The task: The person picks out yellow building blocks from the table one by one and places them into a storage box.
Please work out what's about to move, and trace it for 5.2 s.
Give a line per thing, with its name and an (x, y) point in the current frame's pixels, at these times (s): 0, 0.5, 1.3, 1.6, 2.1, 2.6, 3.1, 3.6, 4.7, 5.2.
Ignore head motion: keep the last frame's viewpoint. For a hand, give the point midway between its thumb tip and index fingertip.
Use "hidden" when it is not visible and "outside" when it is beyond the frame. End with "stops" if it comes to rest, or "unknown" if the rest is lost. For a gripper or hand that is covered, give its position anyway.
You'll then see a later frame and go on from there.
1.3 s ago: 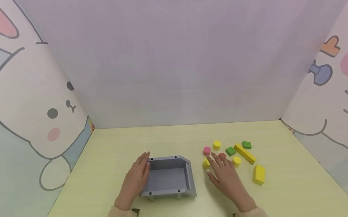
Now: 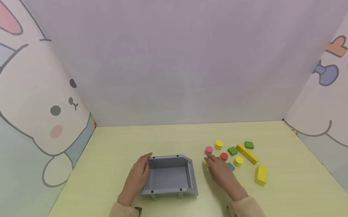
yellow cylinder block: (208, 164) (208, 164) (207, 164) (202, 165) (192, 170) (185, 174) (182, 177) (182, 180) stops
right hand: (210, 162) (211, 163) (209, 163) (206, 163) (196, 168) (190, 173) (187, 176) (186, 180) (187, 183) (187, 183)

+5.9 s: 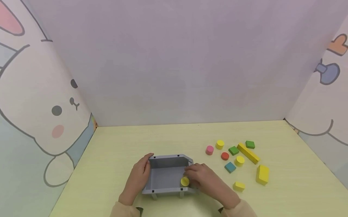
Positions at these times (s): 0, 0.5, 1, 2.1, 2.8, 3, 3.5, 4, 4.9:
small yellow rectangular block: (239, 186) (239, 186) hidden hidden (237, 184) (237, 184) (233, 180) (221, 175) (207, 174)
right hand: (191, 178) (200, 174) (210, 174) (230, 180) (236, 185) (236, 184) (232, 180) (223, 174) (209, 172)

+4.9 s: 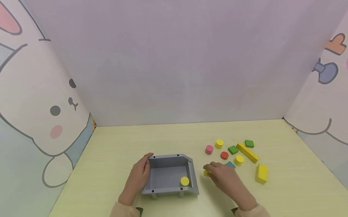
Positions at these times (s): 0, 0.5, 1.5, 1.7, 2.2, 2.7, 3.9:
small yellow rectangular block: (207, 173) (201, 171) (190, 169) (188, 170) (184, 173) (183, 174) hidden
right hand: (209, 172) (204, 170) (194, 168) (192, 168) (188, 172) (187, 173) (186, 176)

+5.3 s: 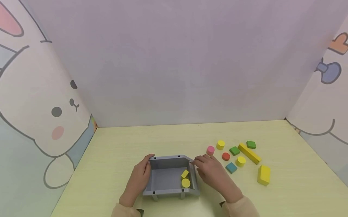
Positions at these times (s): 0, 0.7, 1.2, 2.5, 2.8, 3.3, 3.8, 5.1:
yellow cylinder block: (241, 162) (241, 162) hidden (238, 160) (239, 161) (239, 161) (237, 161) (221, 159)
right hand: (199, 165) (215, 159) (225, 158) (238, 160) (239, 161) (239, 161) (238, 160) (223, 157)

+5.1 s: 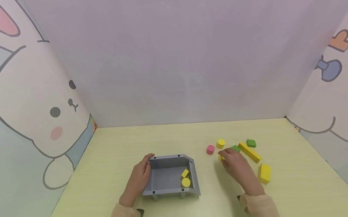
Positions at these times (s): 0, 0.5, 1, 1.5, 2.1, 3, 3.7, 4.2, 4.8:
yellow cylinder block: (221, 158) (214, 158) (207, 160) (200, 162) (191, 167) (180, 169) (178, 171) stops
right hand: (223, 156) (215, 157) (209, 159) (203, 162) (194, 166) (184, 170) (181, 170) stops

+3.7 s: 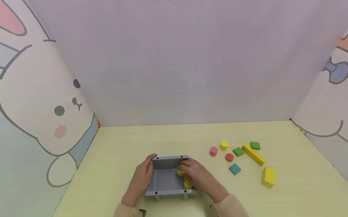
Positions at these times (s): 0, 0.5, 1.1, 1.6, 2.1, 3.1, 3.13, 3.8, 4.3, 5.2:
right hand: (184, 171) (183, 171) (182, 172) (182, 173) (182, 173) (189, 170) (189, 170) (201, 167) (214, 162) (238, 160)

